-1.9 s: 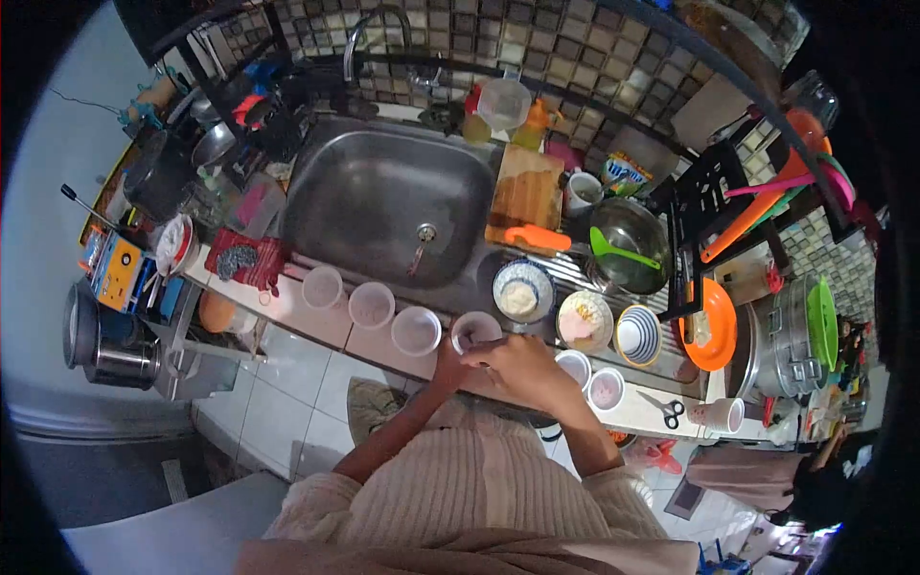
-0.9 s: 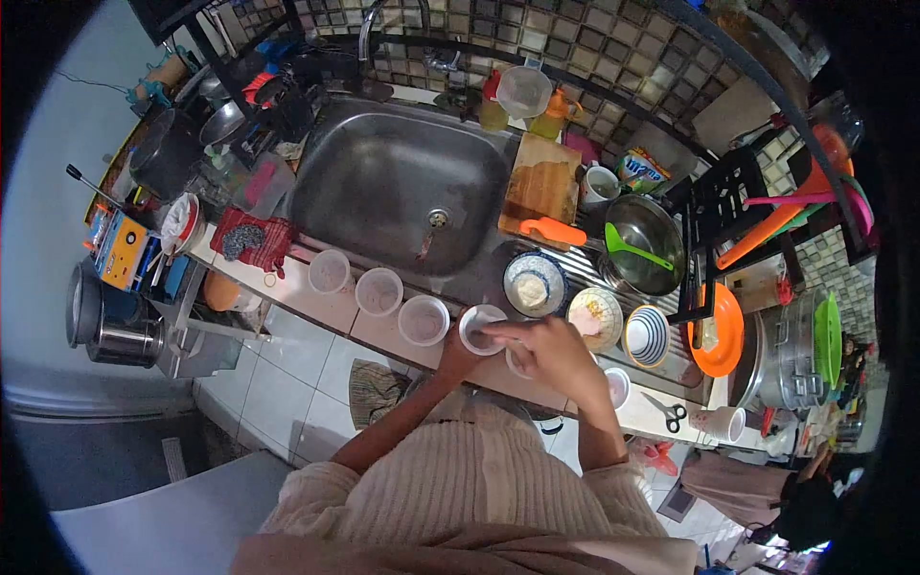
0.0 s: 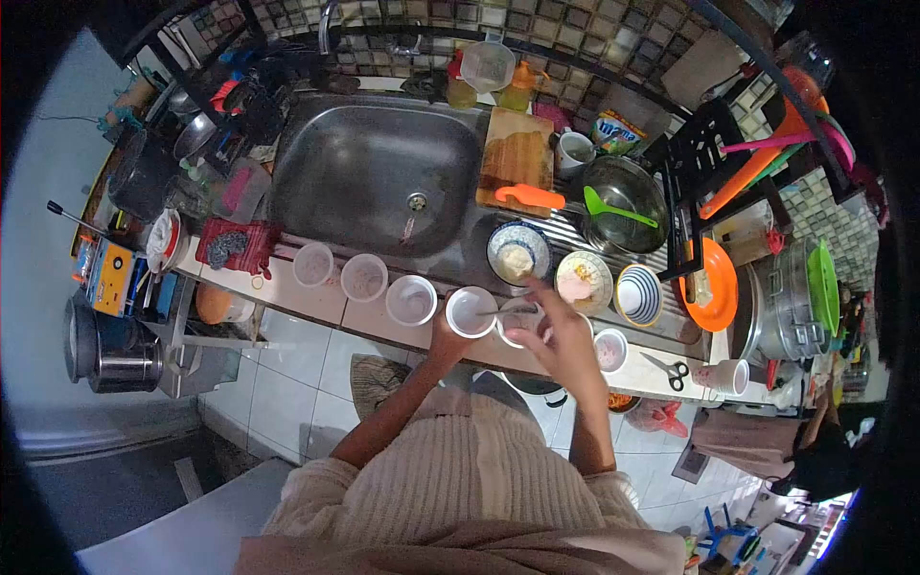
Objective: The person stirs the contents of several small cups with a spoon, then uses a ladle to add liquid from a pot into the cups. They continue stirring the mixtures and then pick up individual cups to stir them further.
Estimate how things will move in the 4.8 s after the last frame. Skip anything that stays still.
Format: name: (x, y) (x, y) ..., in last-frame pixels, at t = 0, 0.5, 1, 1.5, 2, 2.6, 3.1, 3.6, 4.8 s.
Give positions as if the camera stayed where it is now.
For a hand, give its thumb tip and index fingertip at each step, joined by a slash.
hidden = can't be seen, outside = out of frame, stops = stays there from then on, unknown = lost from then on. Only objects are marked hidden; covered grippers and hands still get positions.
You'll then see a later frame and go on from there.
metal spoon: (503, 310) (494, 303) (507, 331) (545, 284) (555, 255) (556, 248) (554, 255) (580, 289) (553, 249)
left hand: (490, 326)/(471, 296) (492, 326)/(471, 294) (485, 343)/(458, 302) (448, 365)/(434, 341) (428, 375)/(420, 361) (430, 374)/(422, 360) (430, 376)/(422, 363) (438, 381)/(430, 366) (435, 386)/(426, 371)
right hand: (510, 334)/(531, 282) (499, 302)/(499, 279) (529, 365)/(530, 357) (630, 280)/(620, 272) (599, 262)/(600, 239) (591, 251)/(591, 236) (609, 248)/(607, 236) (659, 289)/(653, 277) (598, 245)/(585, 240)

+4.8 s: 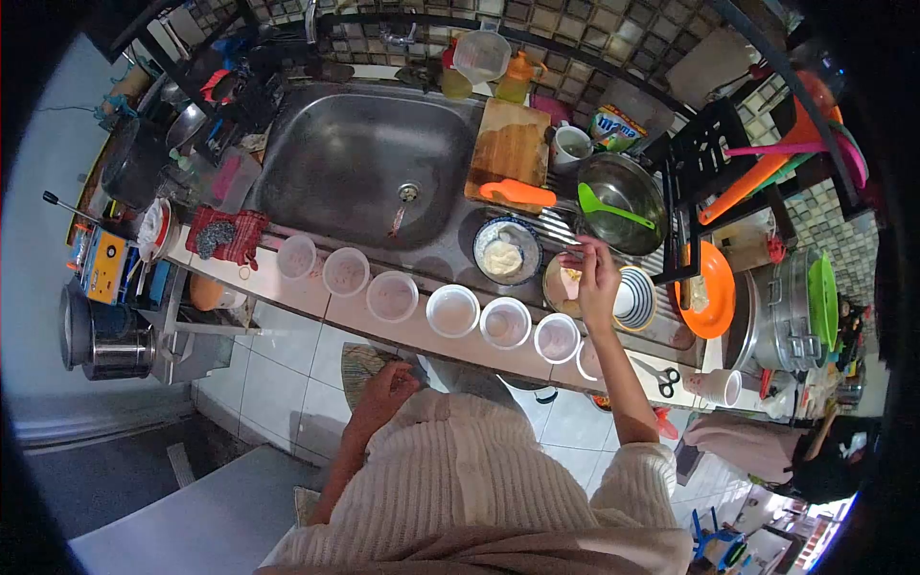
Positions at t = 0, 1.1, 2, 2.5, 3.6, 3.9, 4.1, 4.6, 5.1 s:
metal spoon: (543, 247) (555, 263) (541, 332) (506, 309) (513, 296) (513, 296) (513, 296) (513, 296) (522, 299)
green plastic ladle: (608, 208) (608, 208) (608, 208) (608, 208) (608, 197) (622, 200) (634, 206) stops
left hand: (415, 384)/(407, 368) (419, 385)/(411, 368) (499, 389)/(500, 385) (496, 358)/(495, 295) (503, 352)/(489, 298) (508, 350)/(490, 299) (502, 348)/(487, 298) (505, 348)/(496, 294) (511, 348)/(507, 292)
right hand: (589, 247)/(576, 240) (638, 257)/(619, 255) (567, 334)/(561, 333) (512, 293)/(510, 277) (638, 217)/(642, 213) (639, 214)/(645, 207) (646, 213)/(647, 213) (656, 219)/(652, 218) (665, 220)/(660, 218)

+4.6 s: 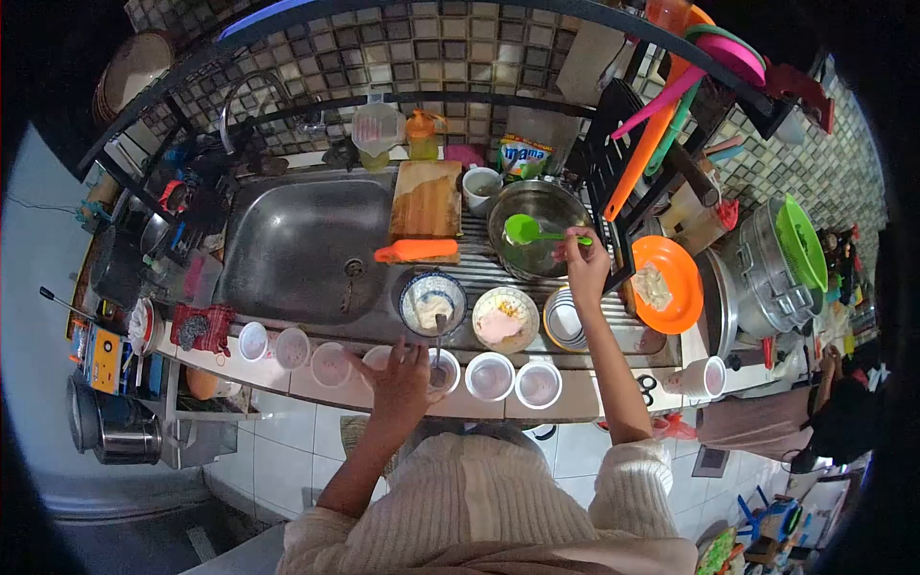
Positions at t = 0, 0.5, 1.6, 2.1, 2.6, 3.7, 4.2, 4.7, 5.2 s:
metal spoon: (438, 345) (444, 346) (529, 197) (529, 189) (498, 217) (499, 224) (493, 212) (471, 250) (475, 238)
green plastic ladle: (542, 234) (545, 232) (584, 235) (554, 249) (569, 229) (564, 237) (526, 268) (565, 237) (546, 242)
small translucent plastic cup: (438, 371) (440, 368) (528, 255) (532, 252) (508, 264) (502, 269) (493, 275) (471, 290) (479, 279)
left hand: (441, 395)/(421, 347) (444, 393)/(428, 342) (544, 270)/(516, 242) (540, 271)/(520, 244) (520, 282)/(488, 251) (512, 289)/(486, 261) (498, 300)/(483, 248) (480, 319)/(457, 261) (489, 301)/(469, 263)
right hand: (567, 231)/(564, 232) (573, 230)/(569, 230) (616, 240)/(615, 235) (566, 306)/(564, 297) (584, 252)/(584, 243) (610, 248)/(601, 243) (551, 333)/(550, 324) (571, 257)/(573, 246) (581, 245)/(576, 241)

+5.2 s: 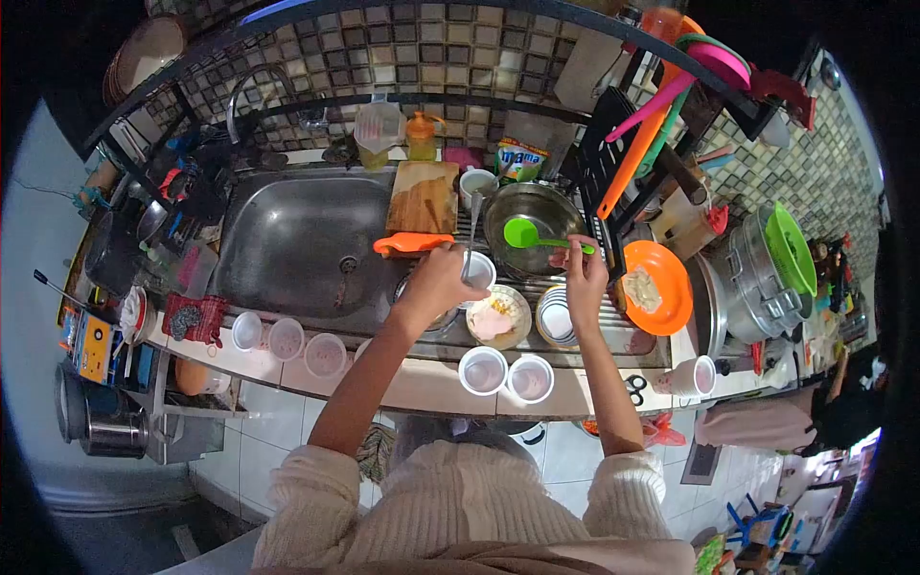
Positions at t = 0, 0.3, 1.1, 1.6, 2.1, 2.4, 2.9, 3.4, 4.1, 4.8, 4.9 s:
metal spoon: (471, 234) (477, 228) (461, 239) (455, 242) (462, 242) (458, 227) (434, 296) (449, 358) (424, 376) (421, 386) (418, 384)
green plastic ladle: (540, 240) (527, 241) (556, 240) (539, 243) (513, 258) (489, 273) (549, 243) (538, 231) stops
small translucent plastic cup: (474, 273) (480, 268) (465, 277) (458, 282) (463, 283) (460, 288) (431, 341) (434, 380) stops
left hand: (484, 295)/(465, 258) (488, 289)/(468, 259) (477, 299)/(453, 259) (466, 304)/(444, 253) (472, 302)/(456, 267) (469, 307)/(452, 269) (438, 368)/(417, 311) (432, 407)/(439, 350) (418, 409)/(445, 364) stops
right hand: (575, 243)/(570, 239) (571, 247)/(566, 242) (560, 259)/(564, 249) (570, 245)/(566, 243) (561, 270)/(556, 261) (520, 331)/(520, 322) (565, 270)/(587, 252) (455, 338)/(461, 317) (430, 375)/(428, 366) (435, 368)/(441, 371) (432, 370)/(435, 370)

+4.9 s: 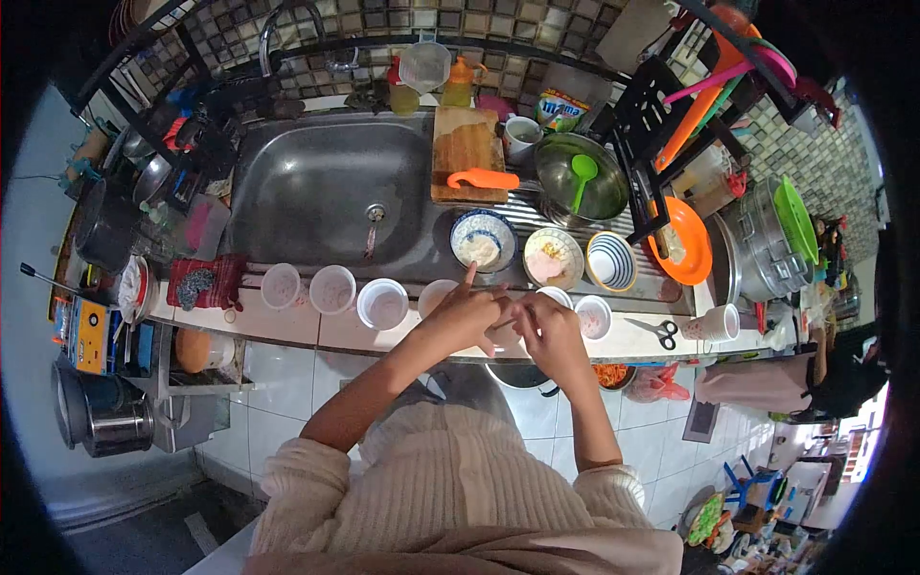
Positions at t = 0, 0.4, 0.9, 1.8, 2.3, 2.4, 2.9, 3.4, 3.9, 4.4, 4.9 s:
right hand: (522, 308)/(523, 308) (514, 328)/(511, 320) (523, 328)/(519, 320) (529, 326)/(520, 316) (521, 338)/(510, 330) (539, 333)/(529, 320) (524, 354)/(507, 331) (531, 351)/(505, 327) (535, 360)/(508, 345) (523, 337)/(511, 324) (530, 347)/(505, 330)

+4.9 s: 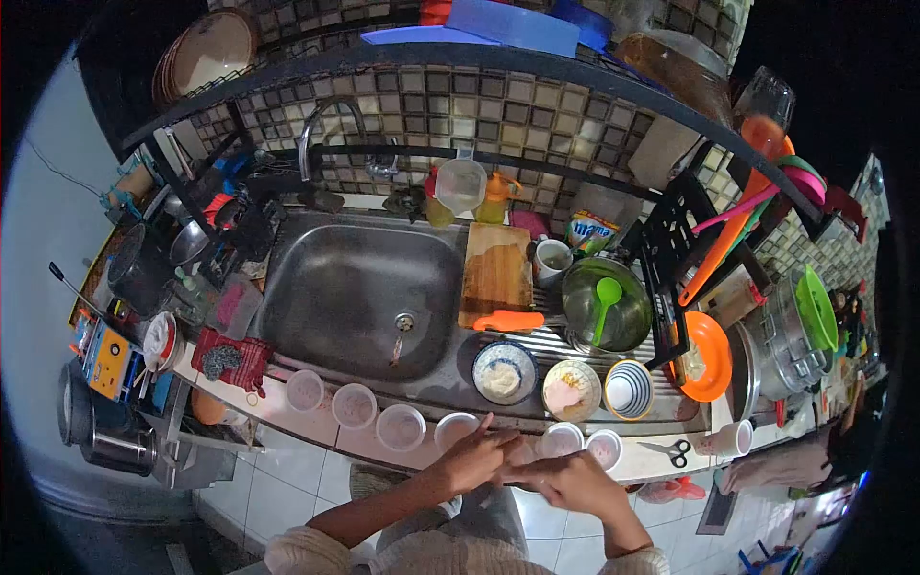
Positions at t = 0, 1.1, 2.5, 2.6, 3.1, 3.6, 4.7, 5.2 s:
right hand: (534, 484)/(512, 469) (592, 404)/(582, 389) (556, 488)/(541, 462) (552, 489)/(537, 461) (547, 486)/(533, 461) (540, 502)/(531, 477) (549, 488)/(541, 462) (548, 483)/(536, 457)

